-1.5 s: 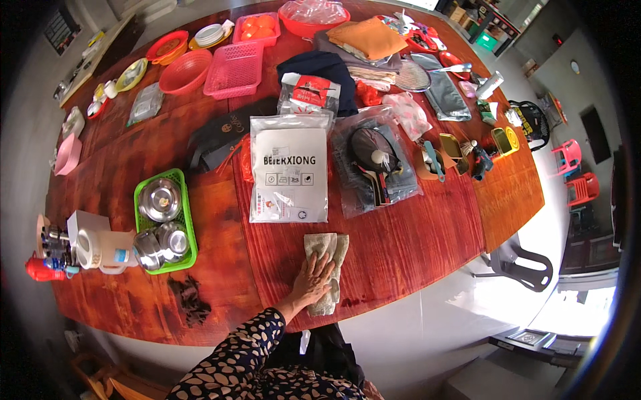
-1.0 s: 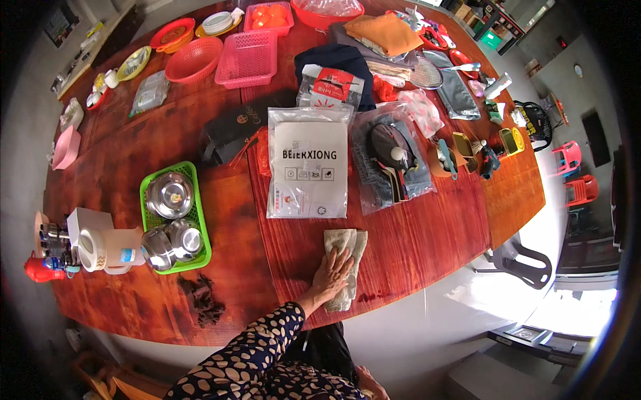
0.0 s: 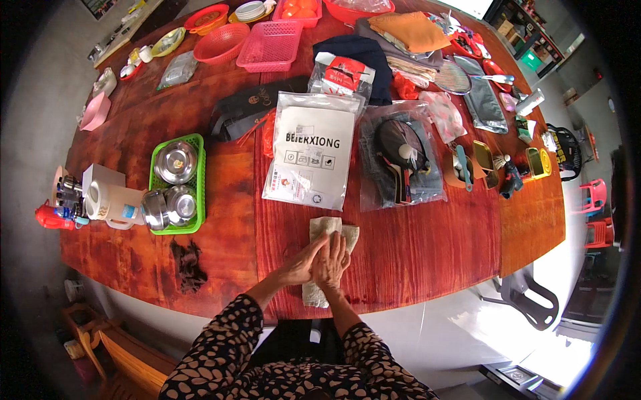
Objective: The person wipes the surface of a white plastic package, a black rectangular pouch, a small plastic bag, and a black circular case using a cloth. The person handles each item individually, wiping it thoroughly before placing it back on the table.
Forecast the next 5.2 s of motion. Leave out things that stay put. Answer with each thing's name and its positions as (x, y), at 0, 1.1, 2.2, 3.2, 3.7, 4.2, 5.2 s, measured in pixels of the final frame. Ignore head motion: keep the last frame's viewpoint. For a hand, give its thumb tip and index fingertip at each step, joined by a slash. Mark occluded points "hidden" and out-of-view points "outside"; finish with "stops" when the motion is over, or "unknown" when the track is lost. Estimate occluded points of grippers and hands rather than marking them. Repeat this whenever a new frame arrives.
beige wiping cloth: (327, 260) (385, 258) (331, 260) (327, 281) (319, 244) (362, 235) (334, 277)
white plastic package: (311, 150) (308, 195) (321, 255) (320, 271) (321, 268) (323, 266) (322, 273)
left hand: (325, 272)/(325, 237) (282, 234)/(284, 221) (295, 260)/(278, 242) (309, 295)/(303, 285) (314, 301)/(316, 282) (316, 302)/(316, 282) (321, 310)/(319, 286)
right hand: (317, 253)/(329, 234) (384, 258)/(395, 237) (329, 257)/(318, 241) (319, 281)/(312, 266) (309, 239)/(299, 226) (364, 226)/(363, 209) (342, 271)/(327, 262)

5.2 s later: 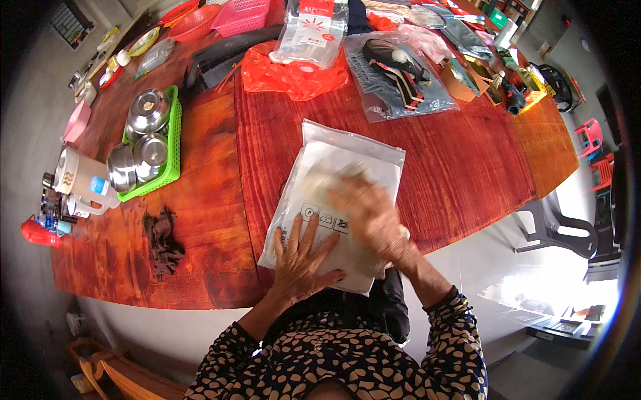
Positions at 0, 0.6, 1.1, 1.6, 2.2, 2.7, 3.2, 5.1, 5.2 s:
beige wiping cloth: (353, 212) (331, 177) (348, 241) (378, 184) (339, 220) (332, 262) (317, 288) (372, 227) (379, 216)
left hand: (343, 275)/(334, 240) (344, 275)/(335, 239) (341, 275)/(332, 238) (344, 272)/(326, 229) (326, 167)/(336, 156) (329, 166)/(337, 155) (335, 189)/(333, 158) (371, 297)/(365, 248) (367, 302)/(368, 250)
right hand: (362, 205)/(339, 187) (327, 164)/(313, 147) (344, 233)/(329, 214) (381, 178)/(379, 148) (330, 214)/(311, 201) (328, 260)/(303, 246) (303, 297)/(278, 293) (372, 227)/(358, 204) (377, 211)/(364, 189)

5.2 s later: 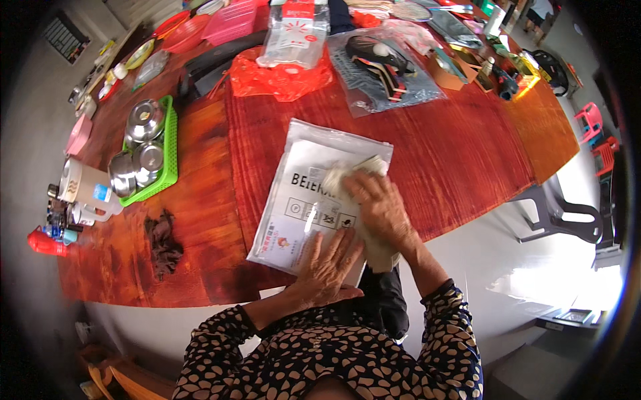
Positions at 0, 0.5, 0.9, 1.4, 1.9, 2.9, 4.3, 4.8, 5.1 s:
beige wiping cloth: (369, 208) (316, 207) (361, 159) (307, 225) (376, 171) (329, 226) (411, 225) (380, 236) (385, 241)
white plastic package: (320, 200) (327, 211) (330, 214) (331, 215) (329, 216) (324, 219) (332, 215) (330, 213) (325, 207)
left hand: (362, 295)/(359, 242) (345, 300)/(360, 264) (336, 309)/(356, 271) (324, 289)/(303, 246) (325, 284)/(304, 240) (277, 185)/(290, 172) (314, 207)/(297, 166) (304, 210)/(288, 199) (309, 202)/(310, 181)
right hand: (366, 203)/(351, 181) (304, 207)/(282, 198) (361, 142)/(351, 120) (299, 222)/(279, 207) (369, 155)/(360, 134) (319, 212)/(301, 190) (419, 216)/(423, 189) (384, 238)/(380, 212) (399, 240)/(395, 213)

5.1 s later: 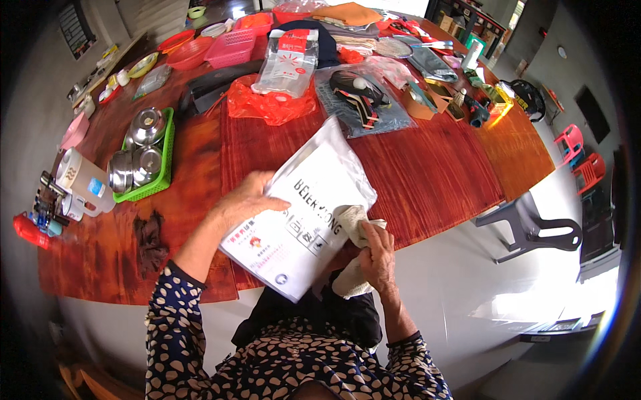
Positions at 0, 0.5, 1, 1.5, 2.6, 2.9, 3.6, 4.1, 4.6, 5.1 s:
beige wiping cloth: (357, 250) (425, 241) (334, 245) (371, 219) (384, 241) (397, 245) (326, 224) (293, 201) (274, 193) (310, 181)
white plastic package: (302, 212) (303, 219) (301, 229) (301, 231) (303, 226) (290, 216) (290, 226) stops
left hand: (289, 206)/(291, 190) (299, 250)/(302, 245) (301, 275)/(321, 261) (300, 270)/(323, 259) (285, 261)/(309, 257) (259, 238)/(268, 218) (306, 302)/(324, 260) (301, 261)/(287, 221) (301, 266)/(288, 234) (302, 261)/(289, 223)
right hand: (370, 250)/(365, 224) (435, 240)/(444, 211) (328, 249)/(320, 225) (376, 201)/(378, 179) (387, 225)/(382, 202) (401, 233)/(394, 207) (319, 218)/(299, 208) (293, 191)/(270, 179) (264, 182)/(248, 173) (304, 176)/(289, 160)

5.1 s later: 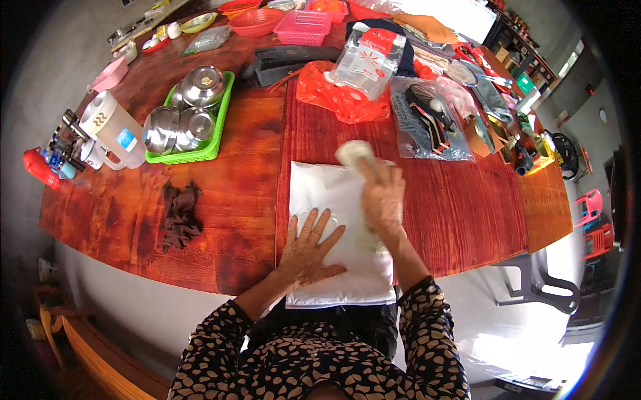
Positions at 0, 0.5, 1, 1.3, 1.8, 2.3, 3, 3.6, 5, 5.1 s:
beige wiping cloth: (373, 192) (395, 197) (384, 216) (332, 207) (354, 193) (361, 253) (393, 226) (407, 313) (376, 238) (377, 236)
left hand: (345, 269)/(340, 229) (343, 269)/(341, 228) (340, 276)/(342, 232) (332, 262)/(322, 222) (327, 255)/(320, 215) (329, 259)/(314, 212) (330, 276)/(330, 221) (325, 246)/(322, 209) (313, 223)/(286, 211) (316, 221)/(291, 212)
right hand: (367, 185)/(357, 165) (394, 182)/(393, 161) (383, 203)/(375, 185) (324, 198)/(309, 184) (352, 168)/(347, 154) (357, 253)/(343, 239) (389, 210)/(385, 184) (403, 302)/(380, 288) (381, 233)/(373, 216) (382, 233)/(374, 216)

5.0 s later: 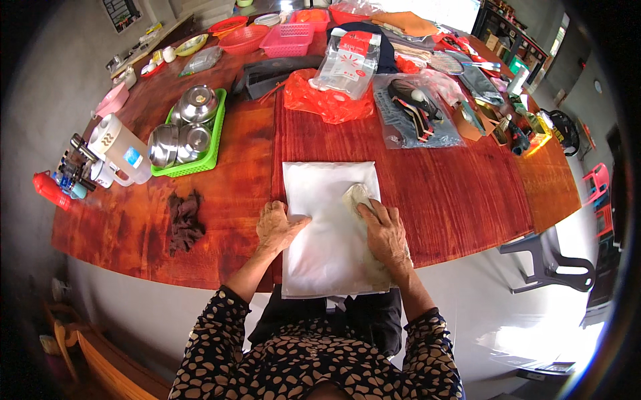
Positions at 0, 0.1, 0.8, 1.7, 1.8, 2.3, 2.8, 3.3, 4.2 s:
beige wiping cloth: (369, 228) (369, 226) (395, 233) (389, 238) (388, 238) (388, 237) (388, 233) (389, 234) (386, 238)
white plastic package: (333, 228) (332, 228) (327, 205) (335, 91) (333, 92) (330, 101) stops
long black pouch: (278, 74) (278, 74) (278, 74) (278, 74) (278, 74) (278, 74) (273, 77) (272, 79) (283, 44)
left hand: (308, 219)/(282, 210) (310, 217)/(287, 211) (306, 191)/(304, 180) (317, 77)/(315, 70) (316, 79)/(314, 73) (281, 84)/(261, 74) (257, 107)/(253, 85) (250, 91)/(248, 88) (242, 78)/(242, 78)
right hand: (373, 223)/(363, 207) (374, 223)/(364, 207) (400, 224)/(400, 203) (396, 237)/(392, 214) (395, 239)/(391, 217) (395, 241)/(388, 219) (396, 242)/(397, 219) (396, 245)/(396, 223) (394, 234)/(391, 214)

